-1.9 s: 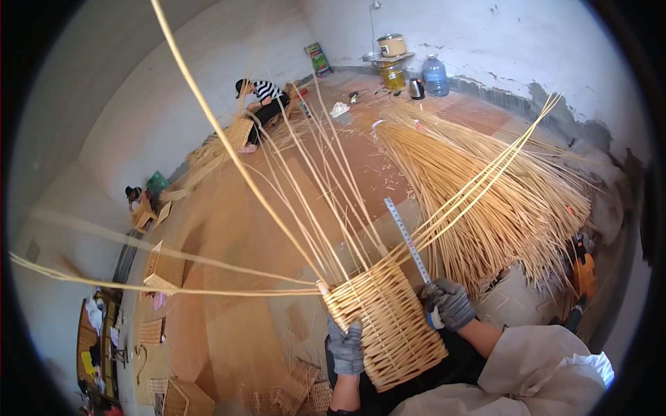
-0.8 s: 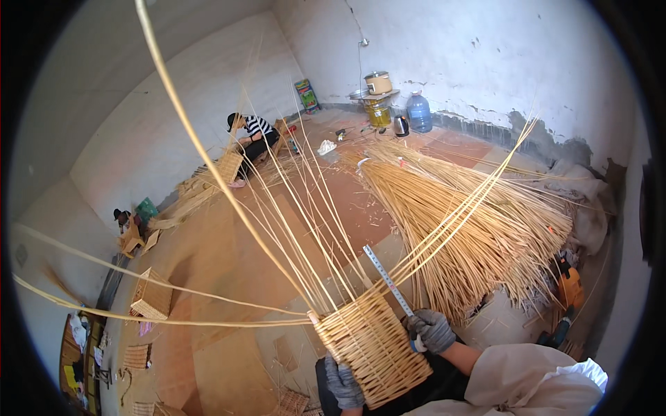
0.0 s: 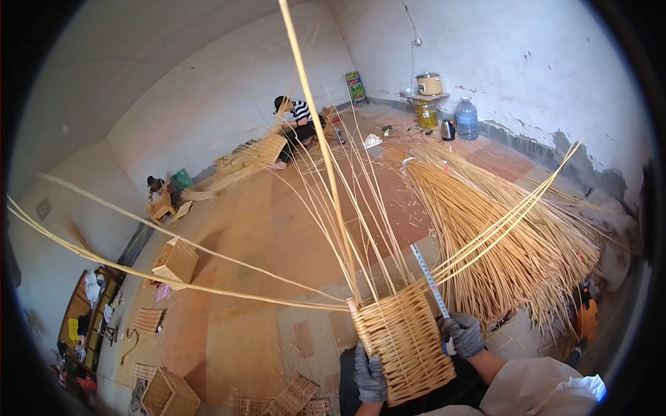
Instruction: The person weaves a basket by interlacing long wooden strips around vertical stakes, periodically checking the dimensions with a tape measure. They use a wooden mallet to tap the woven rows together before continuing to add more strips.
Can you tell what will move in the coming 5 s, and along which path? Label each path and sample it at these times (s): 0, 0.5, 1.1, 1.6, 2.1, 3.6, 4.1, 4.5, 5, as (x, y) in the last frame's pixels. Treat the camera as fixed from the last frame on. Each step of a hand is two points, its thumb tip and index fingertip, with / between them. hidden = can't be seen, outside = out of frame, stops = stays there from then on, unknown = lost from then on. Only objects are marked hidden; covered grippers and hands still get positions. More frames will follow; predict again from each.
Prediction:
blue and white tape measure: (448, 343) (449, 345) (449, 344) (448, 372) outside outside outside (427, 403) hidden
right hand: (448, 323)/(444, 326) (448, 324)/(443, 327) (447, 324)/(444, 330) (438, 342)/(435, 350) (410, 400)/(403, 402) (410, 400)/(404, 401) (409, 400)/(403, 403) (424, 378)/(416, 379) (508, 336)/(509, 331)

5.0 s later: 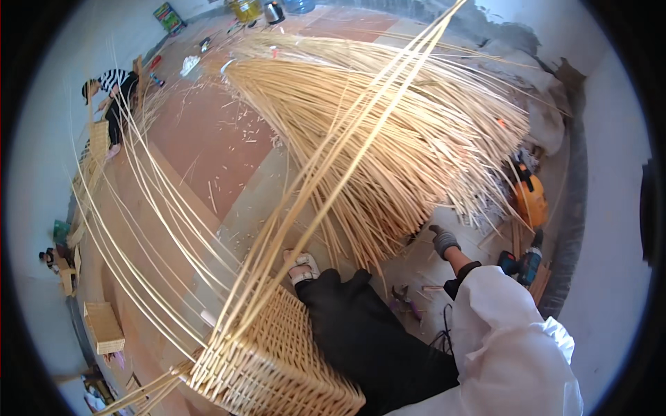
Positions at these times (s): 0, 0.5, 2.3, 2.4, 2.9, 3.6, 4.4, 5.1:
wooden mallet: hidden (454, 249) (360, 307) (362, 300) (361, 300) (360, 303) (357, 313) (397, 347)
left hand: (263, 400)/(265, 394) (264, 402)/(258, 395) outside stops
right hand: (433, 238)/(431, 230) (434, 243)/(443, 251) (362, 327)/(372, 328) (362, 323)/(372, 325) (361, 319)/(367, 323) (362, 320)/(367, 326) (357, 334)/(367, 337) (431, 358)/(424, 364)

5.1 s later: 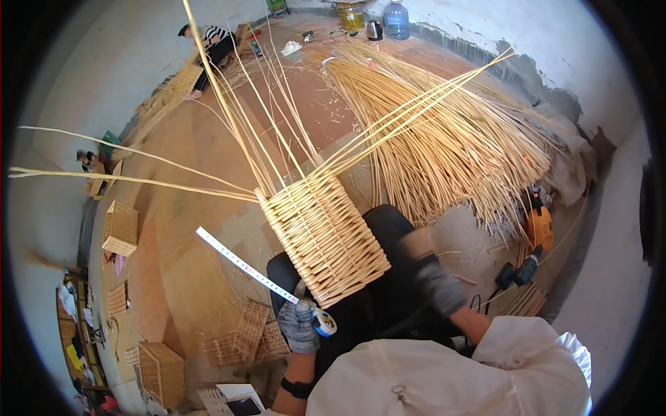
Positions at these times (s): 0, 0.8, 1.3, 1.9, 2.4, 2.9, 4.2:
blue and white tape measure: (323, 322) (315, 316) (309, 300) stops
wooden mallet: (418, 248) (425, 206) (387, 199) stops
left hand: (305, 300)/(307, 290) (290, 295)/(302, 296) (292, 281)/(299, 283) stops
right hand: (440, 265)/(434, 273) (419, 231)/(421, 239) (390, 225)/(389, 228) stops

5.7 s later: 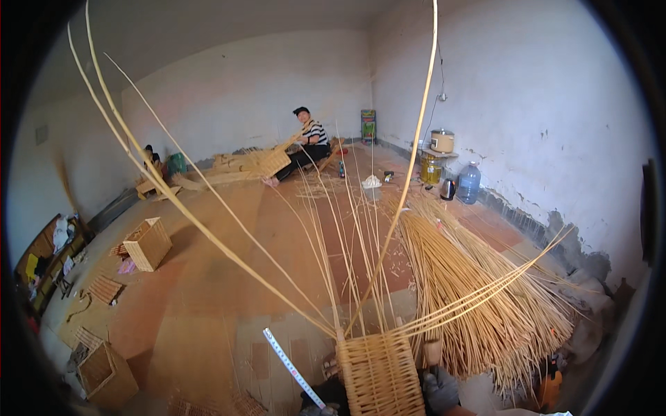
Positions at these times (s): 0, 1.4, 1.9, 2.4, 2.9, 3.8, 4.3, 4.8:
blue and white tape measure: (325, 409) outside stops

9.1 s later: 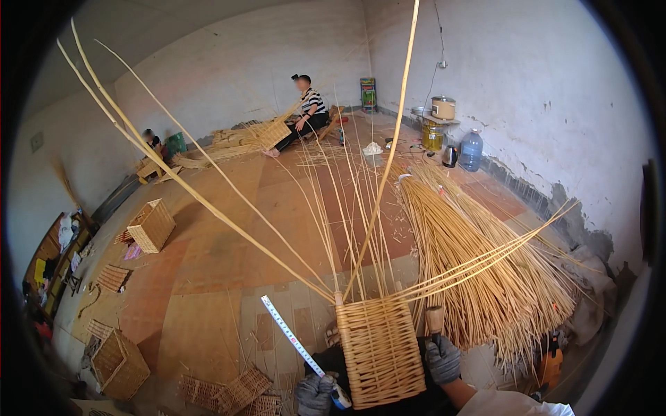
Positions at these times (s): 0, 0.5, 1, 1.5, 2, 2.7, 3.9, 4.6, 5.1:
wooden mallet: (435, 322) (443, 319) (456, 361) (469, 315) (465, 329) (424, 344) (452, 334) stops
left hand: (328, 378)/(334, 377) (326, 374)/(332, 376) (323, 385)/(327, 385) stops
right hand: (432, 341)/(432, 345) (438, 342)/(434, 349) (456, 382)/(453, 385) (467, 329)/(464, 334) (461, 351)/(458, 352) (427, 374)/(422, 371) (449, 355)/(444, 362) stops

